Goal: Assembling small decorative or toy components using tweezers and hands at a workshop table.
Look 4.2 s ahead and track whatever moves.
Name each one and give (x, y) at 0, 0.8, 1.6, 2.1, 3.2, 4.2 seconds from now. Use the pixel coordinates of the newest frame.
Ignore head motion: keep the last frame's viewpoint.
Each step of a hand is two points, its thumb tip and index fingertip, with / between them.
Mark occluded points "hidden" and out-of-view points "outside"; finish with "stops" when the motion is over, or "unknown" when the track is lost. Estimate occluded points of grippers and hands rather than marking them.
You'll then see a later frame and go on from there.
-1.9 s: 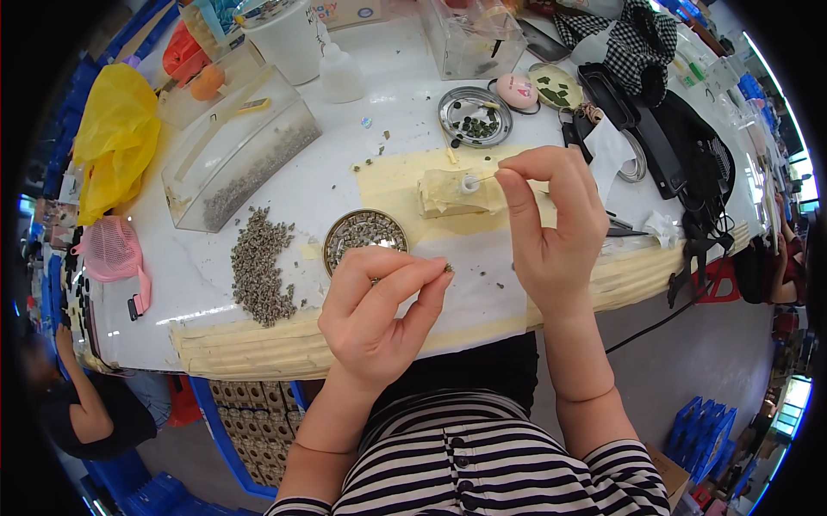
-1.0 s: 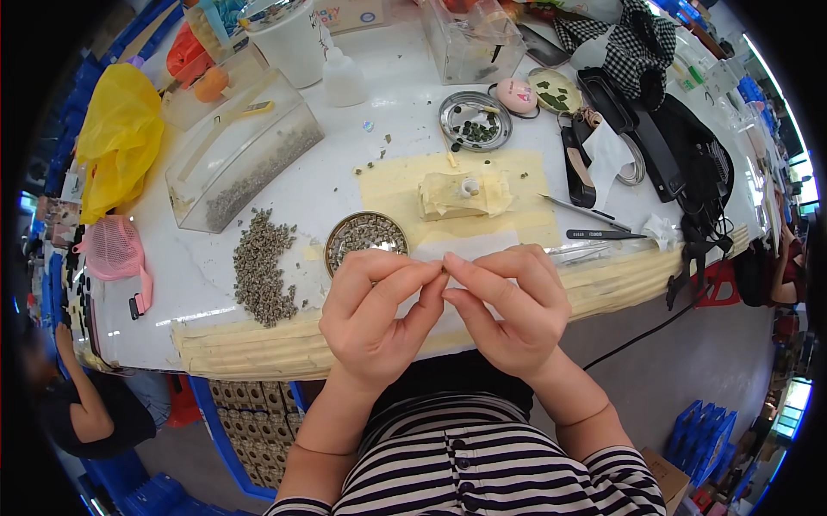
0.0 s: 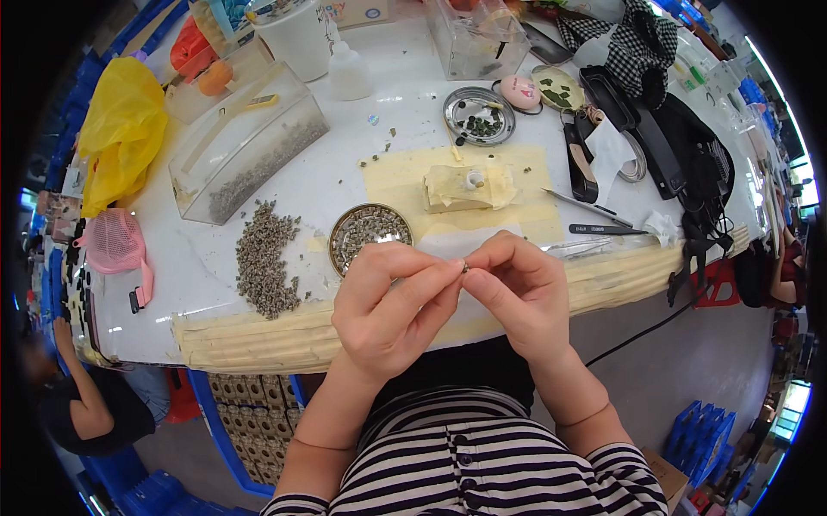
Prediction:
right hand: (461, 280)/(461, 267) (475, 280)/(466, 274) (463, 262)/(461, 250) (459, 260)/(465, 244) (459, 276)/(465, 251) (450, 287)/(456, 267)

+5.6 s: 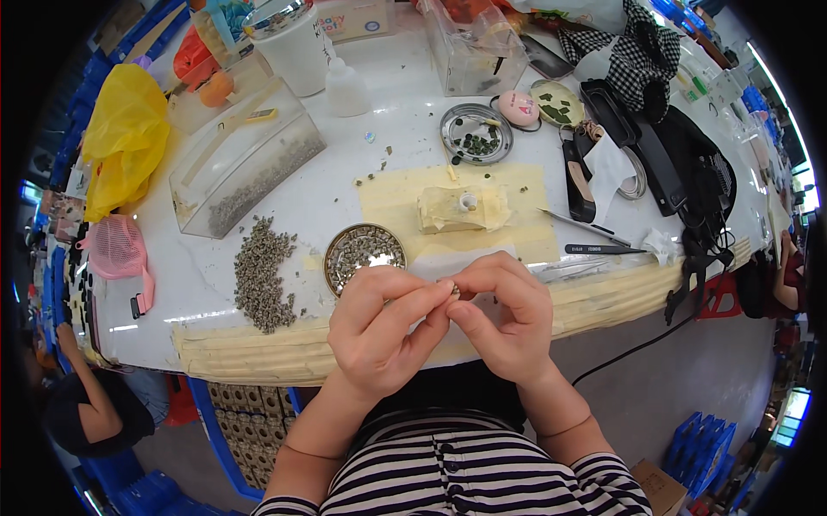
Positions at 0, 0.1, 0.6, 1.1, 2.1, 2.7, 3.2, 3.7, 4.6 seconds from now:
small metal ornament piece: (455, 290) (455, 287) (449, 281) (454, 285) (444, 274) (448, 277) stops
thin glue applicator stick: (478, 199) (478, 199) (478, 199) (478, 199) (472, 196) (478, 273) (501, 243) (471, 200) (477, 204)
left hand: (445, 296)/(444, 285) (444, 295)/(444, 284) (440, 290)/(436, 277) (444, 293)/(440, 280) (429, 280)/(426, 270) (440, 285)/(435, 272) (437, 285)/(432, 272) stops
right hand: (440, 310)/(450, 282) (443, 306)/(456, 281) (442, 304)/(454, 273) (448, 305)/(457, 277) (480, 208)/(489, 195) (504, 264)/(497, 252) (510, 240)/(511, 234) (478, 205)/(488, 201) (450, 300)/(448, 277)

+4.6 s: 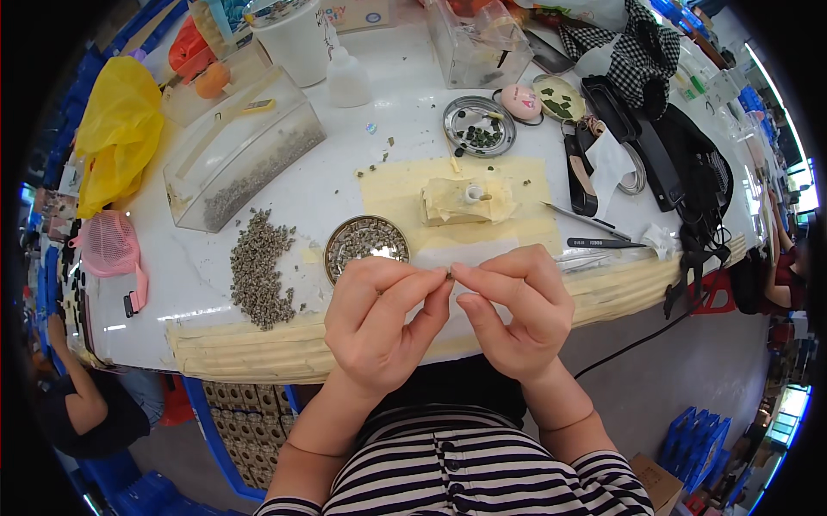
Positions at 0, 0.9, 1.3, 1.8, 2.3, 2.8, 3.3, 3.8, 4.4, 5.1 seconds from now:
small metal ornament piece: (450, 275) (451, 276) (460, 283) (461, 281) (461, 284) (456, 277) (457, 282) (458, 284) (460, 283) (391, 289)
left hand: (440, 280)/(437, 269) (441, 284)/(438, 271) (445, 290)/(446, 276) (445, 289)/(447, 274) (446, 292)/(448, 277) (446, 288)/(444, 275) (446, 289)/(447, 277) (445, 289)/(447, 277) (448, 291)/(450, 279) (386, 301)/(380, 290)

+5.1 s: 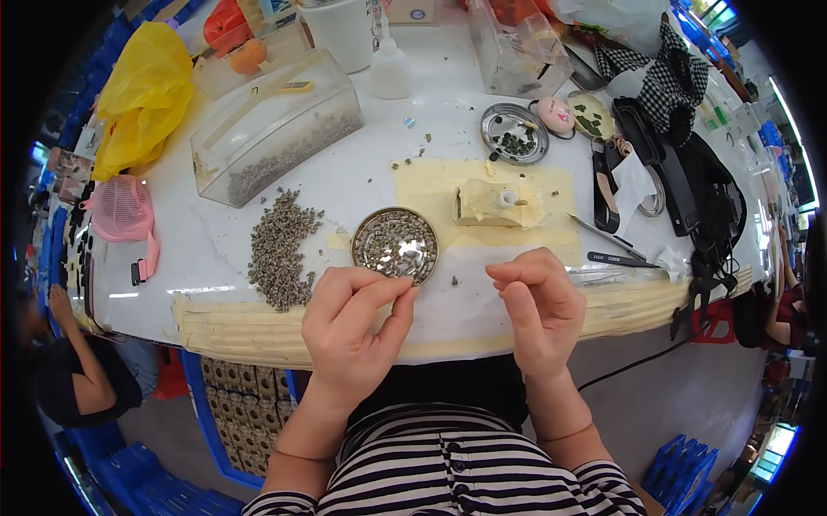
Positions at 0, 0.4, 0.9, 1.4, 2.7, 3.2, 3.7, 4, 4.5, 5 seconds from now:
small metal ornament piece: (415, 283) (436, 300) (457, 312) (447, 301) (453, 307) (452, 308) (415, 258) hidden hidden hidden
left hand: (407, 295)/(405, 282) (423, 310)/(423, 296) (437, 321)/(446, 308) (435, 309)/(436, 298) (436, 317)/(445, 304) unknown
right hand: (493, 289)/(491, 272) (449, 315)/(448, 297) (443, 329)/(451, 310) (450, 320)/(459, 295) (443, 327)/(461, 298) (442, 327)/(454, 297) (459, 312)/(467, 286) (463, 310)/(466, 288) (458, 310)/(463, 293) (456, 311)/(460, 294)

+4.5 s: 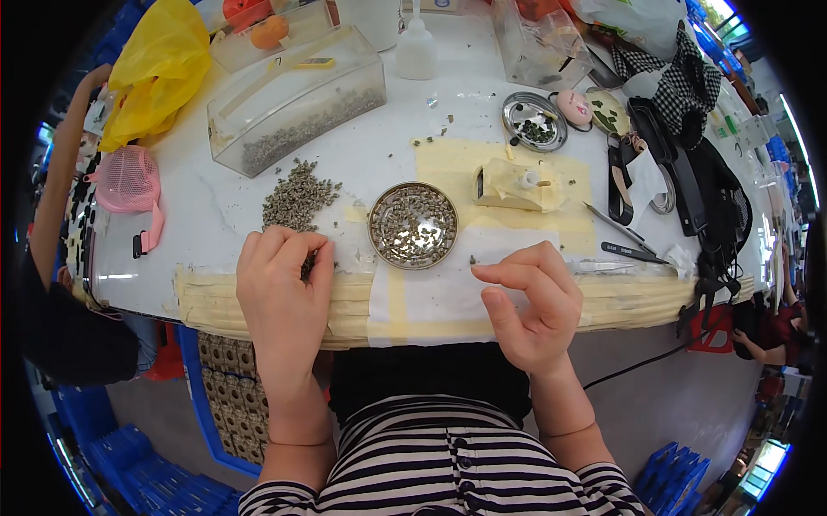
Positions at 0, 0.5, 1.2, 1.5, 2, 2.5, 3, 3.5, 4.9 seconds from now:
small metal ornament piece: hidden hidden (350, 232) (440, 271) (458, 283) (464, 289) (468, 286) stops
left hand: (325, 247)/(317, 247) (320, 232)/(310, 231) (342, 247)/(337, 224) (428, 281)/(432, 259) (444, 298)/(447, 273) (455, 308)/(453, 286) (456, 310)/(448, 292) (458, 296)/(457, 268) (454, 295)/(459, 279)
right hand: (476, 290)/(482, 272) (473, 291)/(479, 273) (467, 295)/(473, 276) (466, 295)/(475, 275) (467, 287)/(473, 274) (474, 287)/(472, 276) (472, 296)/(467, 281) (478, 286)/(478, 273) (476, 293)/(486, 284)

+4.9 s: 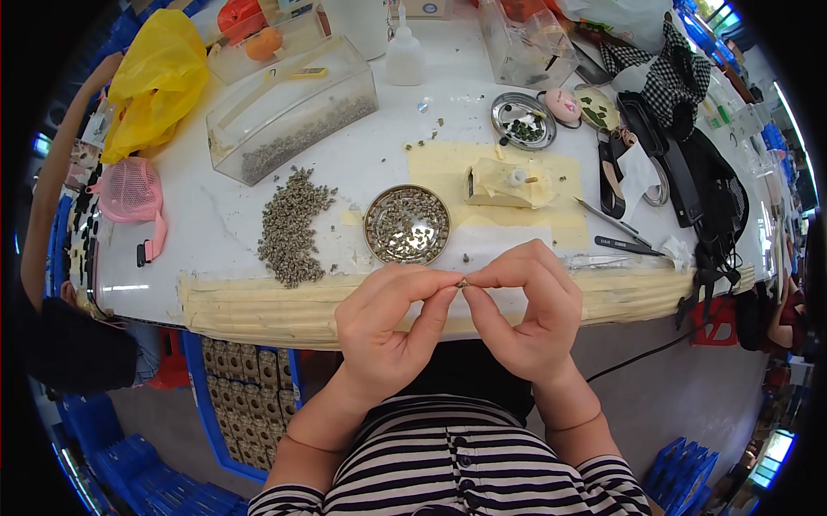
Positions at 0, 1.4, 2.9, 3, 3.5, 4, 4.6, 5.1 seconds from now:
small metal ornament piece: (463, 283) (465, 282) (460, 254) (460, 256) stops
thin glue applicator stick: (530, 179) (530, 179) (533, 178) (540, 180) (501, 243) (499, 249) stops
left hand: (448, 292)/(451, 276) (450, 288)/(455, 271) (452, 262)/(450, 247) stops
right hand: (469, 289)/(478, 279) (472, 286)/(476, 281) (536, 191)/(547, 177) (543, 193)/(556, 180) (523, 238)/(508, 228) (515, 246)/(504, 236) stops

